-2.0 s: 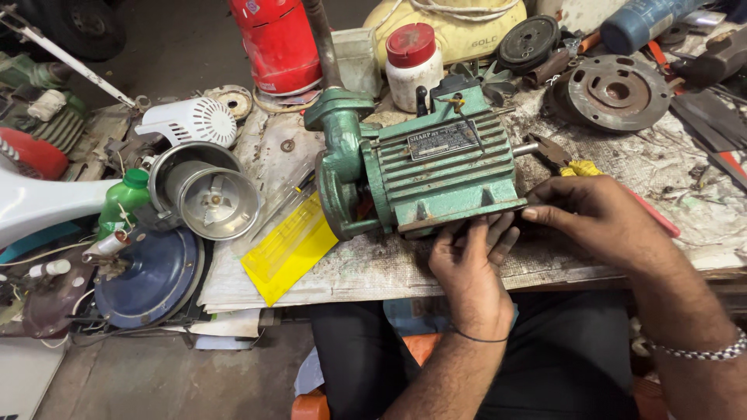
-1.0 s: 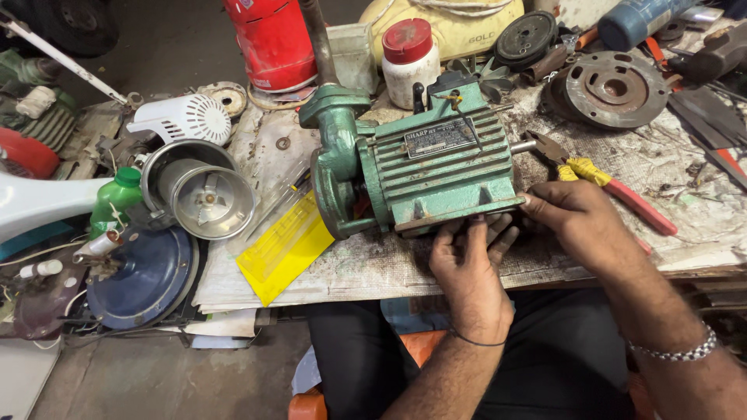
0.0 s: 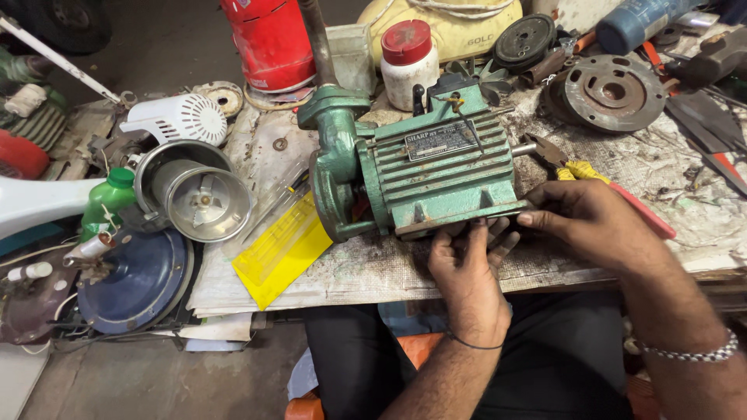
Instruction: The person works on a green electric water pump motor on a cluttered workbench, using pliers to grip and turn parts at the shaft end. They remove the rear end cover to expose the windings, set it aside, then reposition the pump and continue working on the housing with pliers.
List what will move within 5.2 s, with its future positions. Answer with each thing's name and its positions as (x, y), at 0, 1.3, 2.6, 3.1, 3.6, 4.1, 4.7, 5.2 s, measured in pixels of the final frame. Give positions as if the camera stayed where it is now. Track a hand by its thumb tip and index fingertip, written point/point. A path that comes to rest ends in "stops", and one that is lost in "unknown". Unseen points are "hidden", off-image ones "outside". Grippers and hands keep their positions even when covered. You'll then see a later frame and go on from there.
left hand: (481, 221)/(475, 215) (492, 216)/(489, 207) (493, 215)/(490, 208) (488, 216)/(484, 207) (484, 219)/(483, 209) (485, 215)/(480, 209) stops
right hand: (525, 220)/(522, 223) (523, 212)/(516, 217) (518, 213)/(511, 218) (517, 213)/(509, 217) (514, 208)/(515, 220) (514, 218)/(519, 213) (514, 205)/(515, 213) (515, 216)/(521, 209)

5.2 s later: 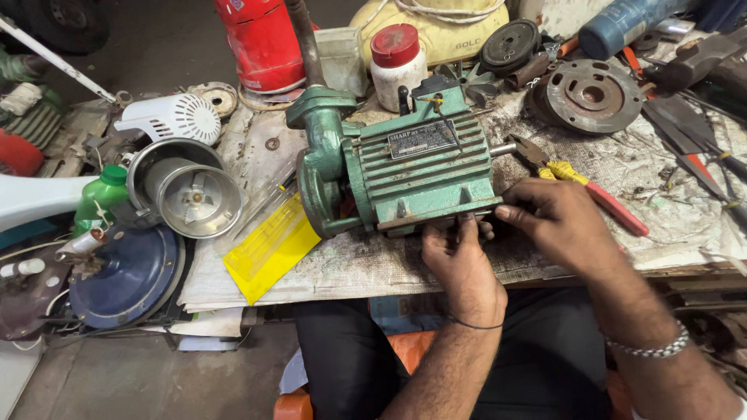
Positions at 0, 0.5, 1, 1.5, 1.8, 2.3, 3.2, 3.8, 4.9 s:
pliers with red and yellow handles: (565, 175) (565, 175) (565, 175) (565, 175) (565, 175) (560, 177) (622, 210) (585, 216) (578, 210)
left hand: (470, 211)/(462, 207) (492, 242)/(489, 235) (491, 232)/(497, 210) (502, 221)/(501, 213) (500, 225)/(502, 211) (492, 236)/(498, 228) (470, 237)/(471, 229) (465, 237)/(465, 232) (462, 236)/(462, 229)
right hand: (501, 215)/(508, 209) (506, 226)/(514, 203) (520, 221)/(518, 210) (521, 223)/(513, 204) (526, 224)/(518, 202) (561, 201)/(586, 186) (681, 246)/(642, 214) (649, 248)/(605, 216) (619, 215)/(623, 173)

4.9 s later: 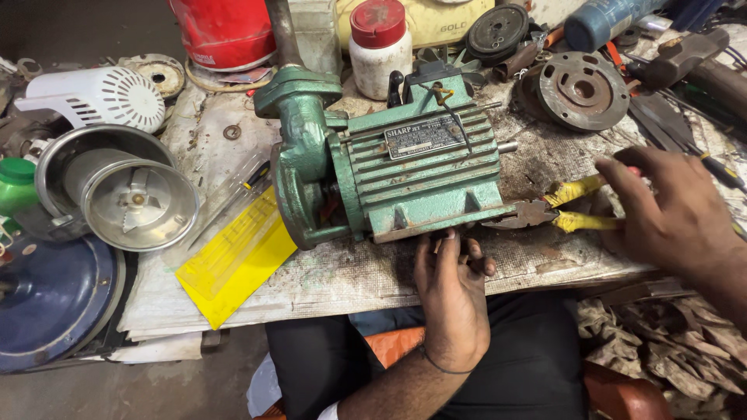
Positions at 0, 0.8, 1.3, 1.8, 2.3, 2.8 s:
right hand: (595, 210)/(602, 170) (589, 231)/(594, 168) (594, 233)/(591, 171) (586, 226)/(588, 170) (591, 224)/(585, 168) (595, 220)/(587, 166)

